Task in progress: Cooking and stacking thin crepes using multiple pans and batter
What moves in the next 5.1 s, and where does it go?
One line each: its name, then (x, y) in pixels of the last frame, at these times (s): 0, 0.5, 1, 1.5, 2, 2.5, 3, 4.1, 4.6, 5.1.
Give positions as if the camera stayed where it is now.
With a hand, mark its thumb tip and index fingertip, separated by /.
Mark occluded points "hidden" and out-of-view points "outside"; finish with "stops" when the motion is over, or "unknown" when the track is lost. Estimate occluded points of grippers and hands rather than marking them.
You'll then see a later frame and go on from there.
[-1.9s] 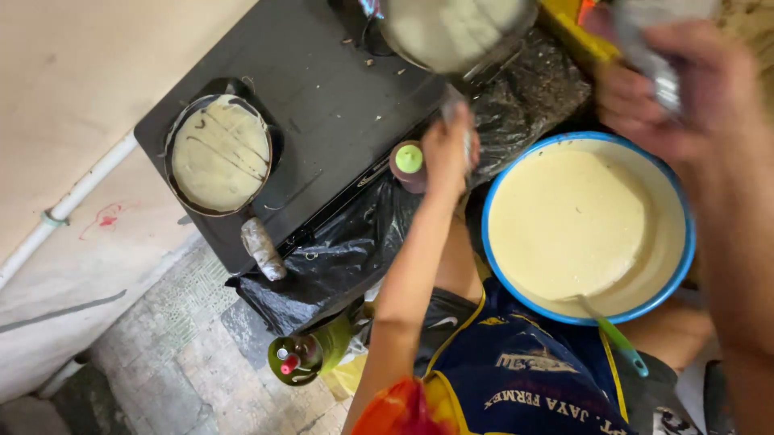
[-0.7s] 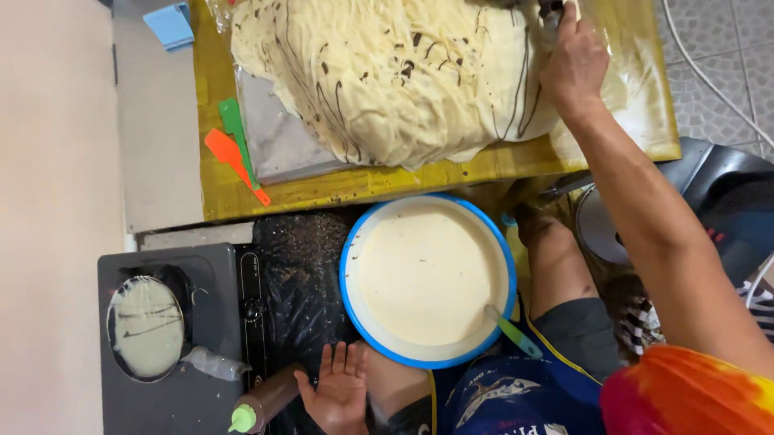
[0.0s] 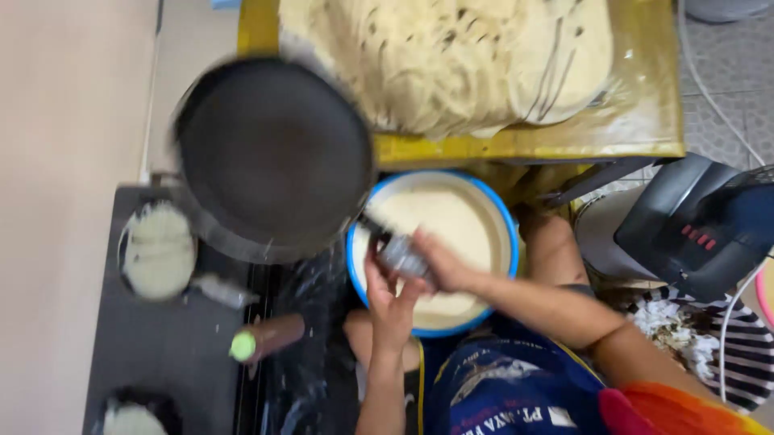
black crepe pan with foil-wrapped handle: (273, 157) outside (362, 298) (429, 280) (264, 346) (283, 346) (392, 279) (359, 269) (374, 248) (418, 281)
chocolate squeeze bottle with green cap: (269, 337) (263, 336) (429, 298) (476, 275) (348, 276) (304, 300) (265, 321) stops
metal ladle with green handle: (507, 302) (507, 302) (507, 302) (507, 302) (507, 302) (499, 282) (490, 260) (405, 255) (415, 296) (447, 259)
left hand: (425, 278)/(374, 238) outside (394, 383)/(400, 399) (443, 360)/(441, 377) (352, 416)/(354, 424) (370, 431)/outside (402, 358)/(398, 378) (365, 332)/(378, 343) (410, 321)/(424, 333) (416, 343)/(414, 361)
right hand: (409, 235)/(402, 264) (274, 366)/(258, 313) (403, 327)/(418, 265) (470, 300)/(495, 261) (346, 294)/(348, 242) (396, 301)/(383, 272) (522, 255)/(526, 254) (488, 260)/(460, 243) (488, 304)/(469, 288) (512, 281)/(502, 252)

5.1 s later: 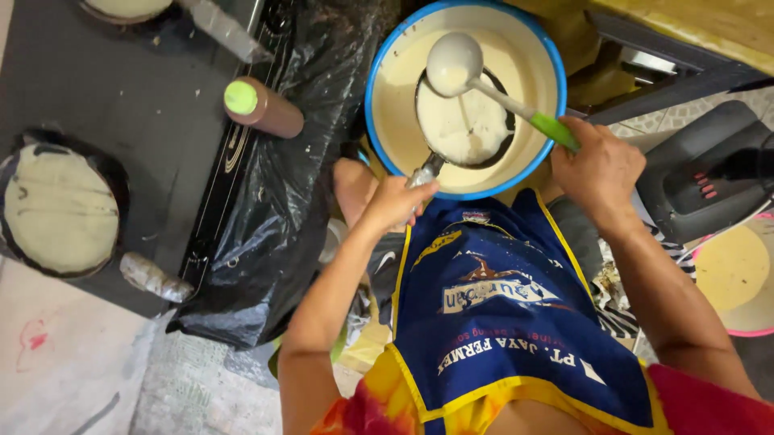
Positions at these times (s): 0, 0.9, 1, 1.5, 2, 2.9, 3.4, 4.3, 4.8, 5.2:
black crepe pan with foil-wrapped handle: (466, 117) (489, 95) (487, 93) (457, 81) (465, 105) (420, 105) (342, 122) (60, 198) stops
black crepe pan with foil-wrapped handle: (60, 209) (60, 209) (60, 209) (60, 209) (60, 209) (60, 209) (59, 222) outside outside outside
metal ladle with green handle: (508, 103) (532, 70) (522, 73) (531, 118) (532, 144) (532, 179) stops
left hand: (436, 185)/(425, 204) (443, 199)/(440, 212) (442, 199)/(440, 212) (427, 191)/(425, 204) (390, 197)/(376, 191) (399, 187)/(397, 190) (287, 208)/(299, 206) (146, 233)/(152, 220) unknown
right hand: (566, 148)/(567, 116) (590, 128)/(597, 94) (584, 129)/(589, 94) (604, 172)/(608, 140) (563, 159)/(599, 160) (441, 202)/(437, 174) (123, 268)/(140, 270) (632, 113)/(590, 88) outside outside

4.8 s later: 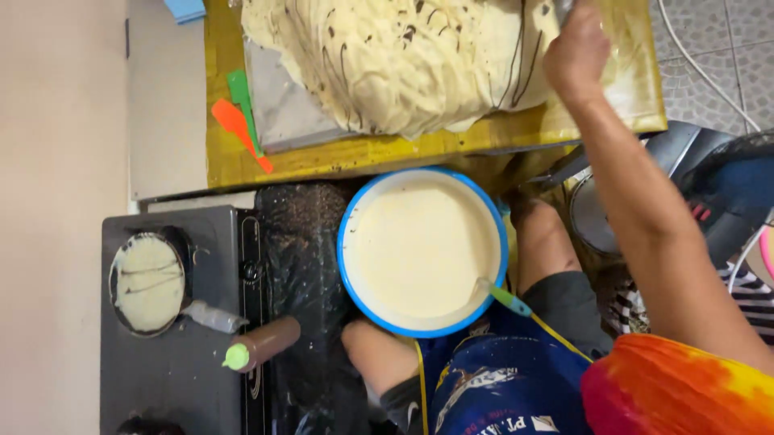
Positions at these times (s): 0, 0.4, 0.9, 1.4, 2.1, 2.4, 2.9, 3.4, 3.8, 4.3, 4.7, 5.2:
black crepe pan with foil-wrapped handle: (559, 5) (437, 91) (263, 215) outside (401, 320) (430, 303) (369, 308) outside (350, 329) (383, 301) (369, 286) (352, 284)
chocolate squeeze bottle with green cap: (262, 343) (262, 343) (262, 343) (262, 343) (466, 332) (479, 324) (456, 276) (267, 356) stops
metal ladle with green handle: (501, 295) (501, 295) (501, 295) (501, 295) (501, 295) (501, 295) (501, 295) (501, 295) (501, 300) (499, 257) (454, 293) (389, 295)
right hand: (568, 40)/(575, 9) (565, 36)/(562, 9) (419, 286)/(415, 286) (285, 387)/(271, 321) (455, 360)/(459, 292) (475, 350)/(485, 310) (436, 299)/(464, 245) (282, 375)/(262, 336) (517, 282)/(513, 277) (571, 241)/(565, 236) (535, 278)/(517, 249) (487, 272)/(456, 260)

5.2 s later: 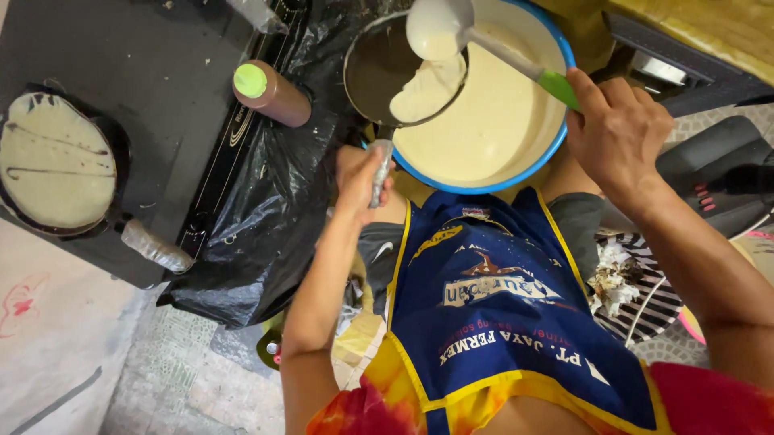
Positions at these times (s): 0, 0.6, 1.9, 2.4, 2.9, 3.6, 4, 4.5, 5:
black crepe pan with foil-wrapped handle: (405, 70) (457, 59) (496, 78) (438, 94) (470, 99) (486, 86) (448, 81) outside outside
metal ladle with green handle: (505, 56) (501, 98) (533, 116) (562, 92) (531, 158) (530, 179) stops
left hand: (380, 150)/(392, 167) (442, 157)/(446, 171) (451, 186)/(443, 189) (401, 189)/(386, 187) (397, 179)/(392, 163) (413, 181)/(405, 167) (421, 178)/(409, 173) outside outside
right hand: (582, 106)/(570, 72) (582, 135)/(567, 116) (601, 163)/(607, 131) (602, 142)/(618, 115) (553, 178)/(547, 166) (452, 143)/(464, 137) outside outside outside

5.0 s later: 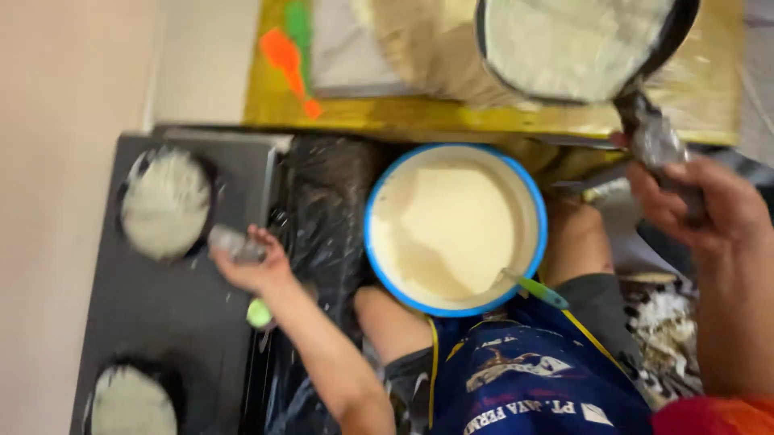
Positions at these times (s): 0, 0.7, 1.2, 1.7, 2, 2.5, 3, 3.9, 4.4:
black crepe pan with foil-wrapped handle: (583, 36) outside (502, 31) outside (224, 402) (456, 280) (434, 278) (360, 304) (432, 270)
black crepe pan with foil-wrapped handle: (166, 203) (178, 228) stops
chocolate squeeze bottle with green cap: (271, 309) (271, 309) (271, 309) (292, 305) (312, 282) (506, 233) (538, 299) (302, 298) (302, 298)
metal ladle with green handle: (532, 288) (532, 288) (532, 288) (532, 288) (532, 288) (532, 288) (532, 288) (538, 259) (542, 239)
left hand: (221, 248)/(240, 237) (447, 311)/(468, 328) (468, 267)/(433, 234) outside outside (468, 348)/(464, 369) (456, 350)/(457, 366) (419, 394)/(416, 409) (428, 339)/(415, 350)
right hand: (671, 167)/(618, 141) (634, 62)/(678, 10) (545, 111)/(542, 151) (308, 338)/(298, 275) (306, 303)/(308, 254) (498, 249)/(523, 217) (518, 314)/(540, 268) (486, 286)/(478, 259) (597, 237)/(599, 239)

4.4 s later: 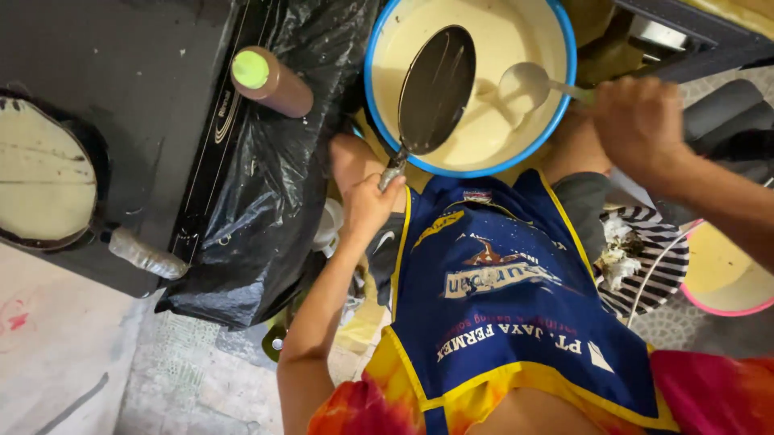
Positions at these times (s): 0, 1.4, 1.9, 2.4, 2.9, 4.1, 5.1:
black crepe pan with foil-wrapped handle: (36, 172) (36, 172) (36, 172) (36, 172) (36, 172) (36, 172) (126, 69)
black crepe pan with foil-wrapped handle: (437, 91) (415, 38) (480, 90) (499, 69) (450, 75) (475, 65) (23, 192)
metal ladle with green handle: (566, 89) (508, 72) (529, 72) (565, 69) (571, 71) (536, 166) (536, 166)
left hand: (402, 179)/(383, 191) (429, 155)/(436, 172) (444, 146)/(434, 168) (448, 174)/(441, 186) (413, 168)/(391, 179) (425, 163)/(421, 170) (132, 241)/(160, 232)
right hand: (616, 107)/(615, 112) (589, 118)/(579, 88) (582, 129)/(586, 98) (612, 136)/(623, 106) (608, 133)/(621, 107) (411, 186)/(404, 163) (228, 135)/(187, 127)

